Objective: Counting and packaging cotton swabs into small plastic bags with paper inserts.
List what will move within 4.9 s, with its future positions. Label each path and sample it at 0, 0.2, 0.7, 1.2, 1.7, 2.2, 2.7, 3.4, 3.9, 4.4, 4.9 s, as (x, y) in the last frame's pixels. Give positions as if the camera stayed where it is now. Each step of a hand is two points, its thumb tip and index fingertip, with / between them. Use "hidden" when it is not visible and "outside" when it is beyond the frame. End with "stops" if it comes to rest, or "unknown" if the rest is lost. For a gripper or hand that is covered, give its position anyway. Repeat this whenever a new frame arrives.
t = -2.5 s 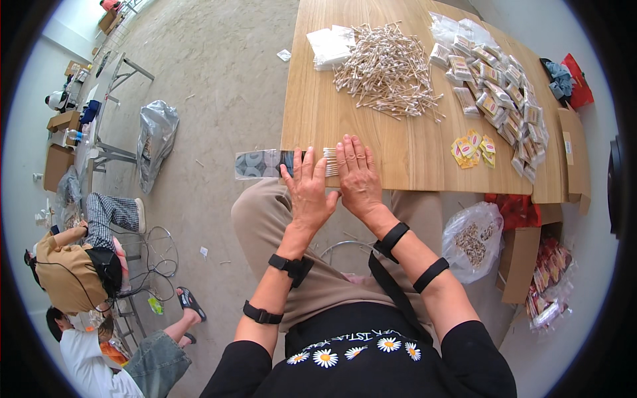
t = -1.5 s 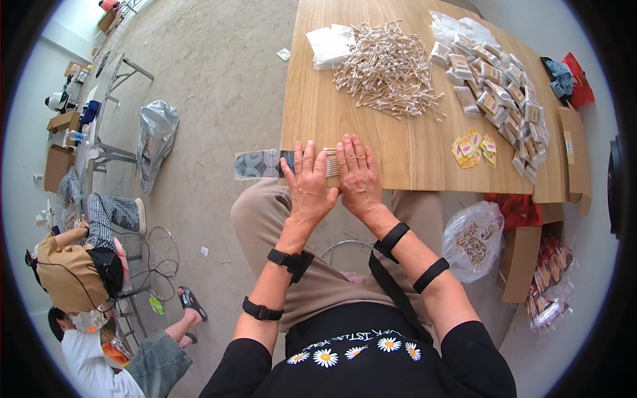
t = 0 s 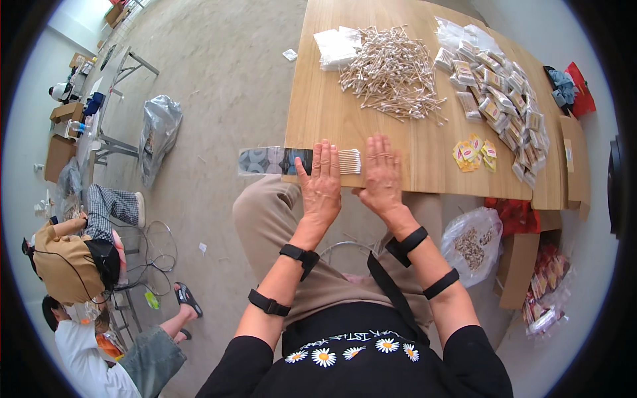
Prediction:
row of cotton swabs: (344, 161) (348, 161) (347, 163) (332, 163) (331, 163) (326, 161) (282, 161) (275, 156) (264, 160) stops
small clear plastic bag: (261, 161) (261, 161) (261, 161) (261, 161) (261, 161) (280, 162) (249, 162) (249, 162) (260, 162) stops
right hand: (359, 187)/(367, 142) (352, 191)/(365, 143) (353, 192)/(363, 144) (342, 194)/(345, 149) (347, 196)/(350, 148) (341, 198)/(346, 149) (305, 190)/(301, 146) (285, 174)/(291, 144) (282, 177)/(293, 143) (286, 175)/(293, 145) (284, 173)/(287, 147)

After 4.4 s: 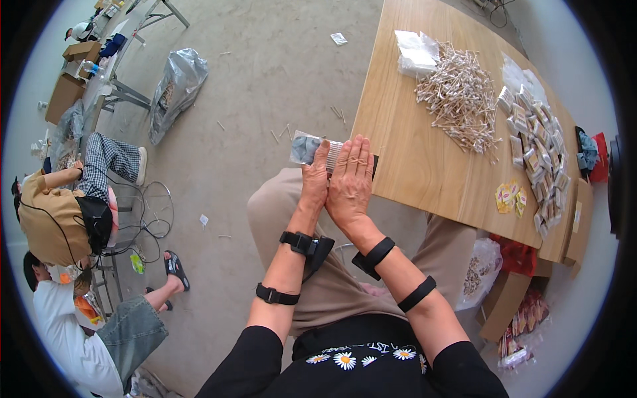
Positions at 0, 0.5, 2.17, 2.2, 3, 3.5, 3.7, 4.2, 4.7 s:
left hand: (324, 142)/(325, 143) (326, 143)/(328, 145) (437, 216)/(449, 225) (438, 220)/(449, 226) (434, 255)/(445, 251) (430, 265)/(442, 257) (438, 262)/(444, 254) (432, 224)/(438, 211) (422, 256)/(430, 255)
right hand: (333, 171)/(351, 142) (331, 169)/(343, 142) (521, 242)/(504, 222) (522, 243)/(504, 223) (443, 319)/(451, 298) (436, 300)/(444, 280) (444, 304)/(448, 283) (407, 305)/(428, 290) (436, 305)/(435, 292)

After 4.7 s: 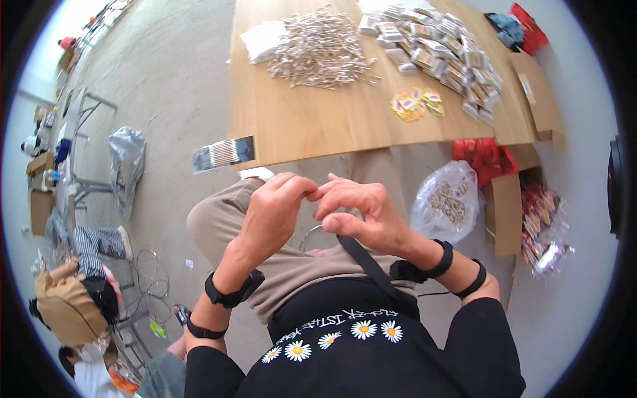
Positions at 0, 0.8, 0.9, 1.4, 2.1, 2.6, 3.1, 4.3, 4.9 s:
left hand: (302, 193)/(310, 189) (323, 205)/(330, 202) (319, 202)/(327, 197) (302, 189)/(304, 180) (282, 195)/(283, 182) (290, 204)/(295, 188) (292, 204)/(300, 191) (291, 197)/(277, 169) (293, 182)/(282, 161)
right hand: (324, 230)/(327, 219) (353, 209)/(339, 216) (352, 209)/(337, 214) (351, 218)/(330, 218) (321, 267)/(327, 241) (332, 244)/(316, 230) (324, 245)/(312, 226) (290, 196)/(302, 202) (294, 168)/(293, 187)

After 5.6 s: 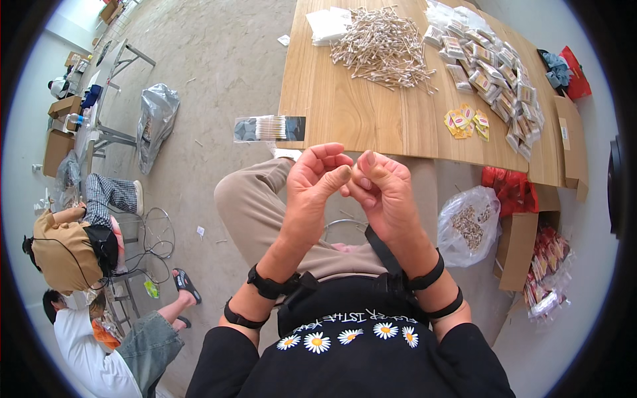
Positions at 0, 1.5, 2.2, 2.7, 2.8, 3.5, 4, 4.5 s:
single cotton swab: hidden hidden hidden hidden (425, 93) hidden hidden (366, 224)
left hand: (347, 168)/(341, 150) (347, 185)/(338, 169) (349, 181)/(344, 161) (341, 178)/(346, 165) (342, 180)/(345, 169) (348, 171)/(347, 160) (360, 190)/(367, 179) (354, 222)/(355, 206)
right hand: (372, 151)/(360, 173) (345, 182)/(355, 187) (347, 179)/(355, 188) (412, 110)/(418, 110) (420, 100)/(428, 95) (430, 115)/(430, 115) (369, 200)/(371, 192) (380, 231)/(378, 228)

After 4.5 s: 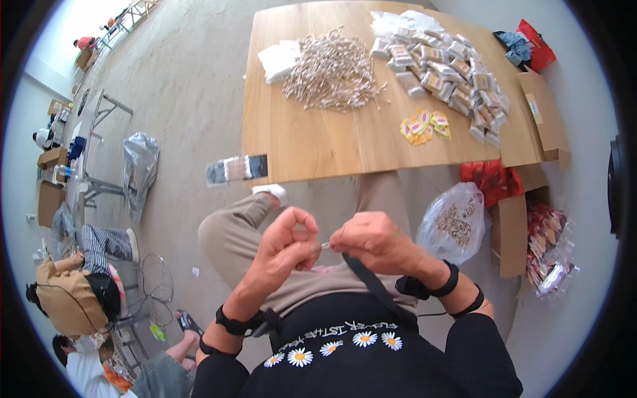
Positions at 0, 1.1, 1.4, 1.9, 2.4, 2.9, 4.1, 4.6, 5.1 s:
single cotton swab: (325, 245) (316, 213) (316, 219) (323, 212) (315, 217) (319, 210) (315, 214) (319, 210) (307, 219)
left hand: (313, 245)/(312, 231) (304, 216)/(293, 197) (308, 218)/(303, 209) (293, 209)/(287, 197) (306, 214)/(302, 198) (292, 203)/(287, 183) (304, 211)/(298, 199) (296, 210)/(291, 197) (296, 205)/(297, 197)
right hand: (340, 249)/(338, 247) (326, 220)/(330, 224) (322, 224)/(327, 227) (329, 219)/(331, 224) (321, 221)/(322, 224) (327, 215)/(326, 226) (323, 217)/(321, 228) (326, 217)/(327, 219) (315, 224)/(319, 224)

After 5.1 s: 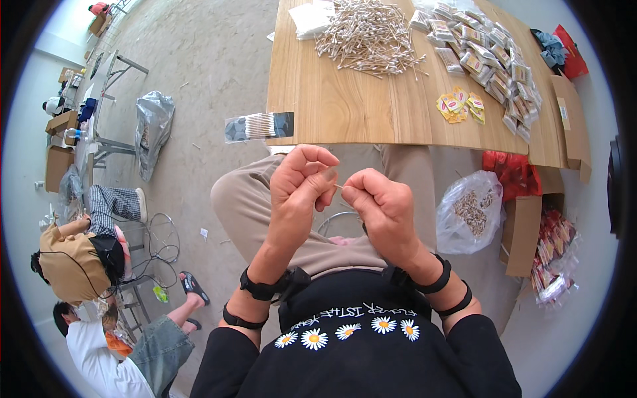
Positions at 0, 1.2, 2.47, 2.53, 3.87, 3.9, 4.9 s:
single cotton swab: (339, 186) (348, 170) (343, 195) (343, 196) (340, 198) (340, 198) (345, 188)
left hand: (330, 169)/(331, 160) (334, 175)/(326, 143) (331, 189)/(328, 160) (330, 189)/(328, 161) (327, 194)/(328, 165) (327, 195)/(329, 166) (341, 185)/(330, 163)
right hand: (348, 192)/(352, 193) (359, 177)/(352, 178) (360, 197)/(356, 194) (359, 199)/(355, 196) (355, 201)/(354, 202) (356, 201)/(354, 202) (350, 196)/(350, 197)

